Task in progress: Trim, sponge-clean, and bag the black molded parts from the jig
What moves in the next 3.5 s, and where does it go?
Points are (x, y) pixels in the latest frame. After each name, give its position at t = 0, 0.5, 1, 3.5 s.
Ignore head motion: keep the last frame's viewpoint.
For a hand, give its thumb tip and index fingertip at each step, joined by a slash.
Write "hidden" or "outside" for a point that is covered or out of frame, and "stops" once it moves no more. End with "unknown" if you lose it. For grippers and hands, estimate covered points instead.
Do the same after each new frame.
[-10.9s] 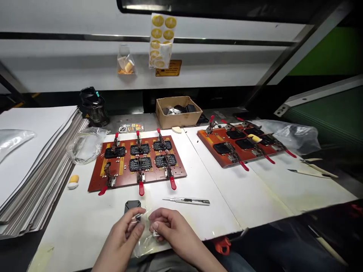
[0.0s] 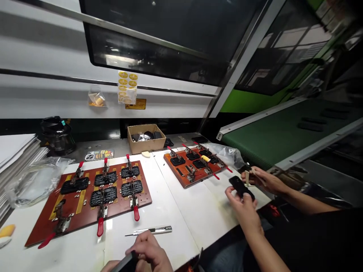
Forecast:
black molded part: (126, 264) (129, 198) (77, 189) (84, 196)
right hand: (140, 268)/(130, 254) (128, 195)/(130, 192) (82, 185)/(83, 180) (177, 112)/(166, 121)

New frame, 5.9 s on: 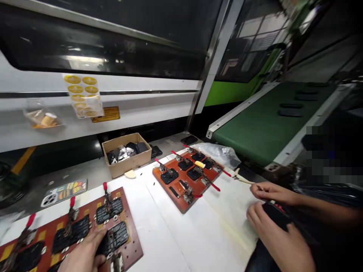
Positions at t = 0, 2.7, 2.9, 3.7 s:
left hand: (91, 255)/(105, 227) (99, 248)/(105, 225) (98, 253)/(108, 227) (111, 211)/(104, 194)

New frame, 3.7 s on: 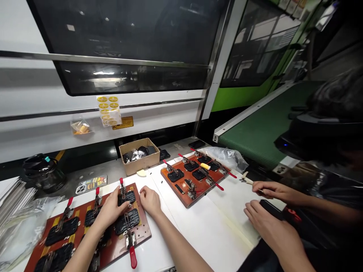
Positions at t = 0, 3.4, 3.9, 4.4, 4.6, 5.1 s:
black molded part: (126, 198) hidden hidden outside outside outside
right hand: (140, 191)/(142, 193) outside unknown

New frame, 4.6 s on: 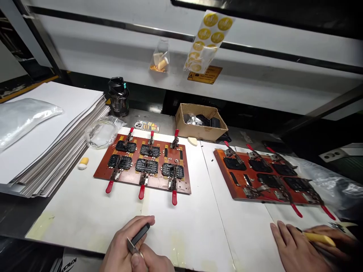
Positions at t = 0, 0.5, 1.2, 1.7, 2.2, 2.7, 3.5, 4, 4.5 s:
black molded part: (139, 235) (139, 235) (139, 238) (141, 239) (144, 233) (150, 232) (160, 231) (162, 230) (166, 234)
slim trimming knife: (134, 250) (139, 246) (154, 237) (169, 227) (175, 222) (188, 228) (168, 243) (156, 240) (172, 236)
left hand: (144, 242)/(152, 219) (142, 236)/(153, 222) (141, 237)/(153, 223) (146, 235)/(155, 223) (151, 230)/(156, 220) (156, 222)/(156, 218) (169, 230)/(173, 224) (169, 240)/(175, 224) (176, 233)/(176, 227)
right hand: (273, 246)/(273, 224) (279, 250)/(267, 224) unknown

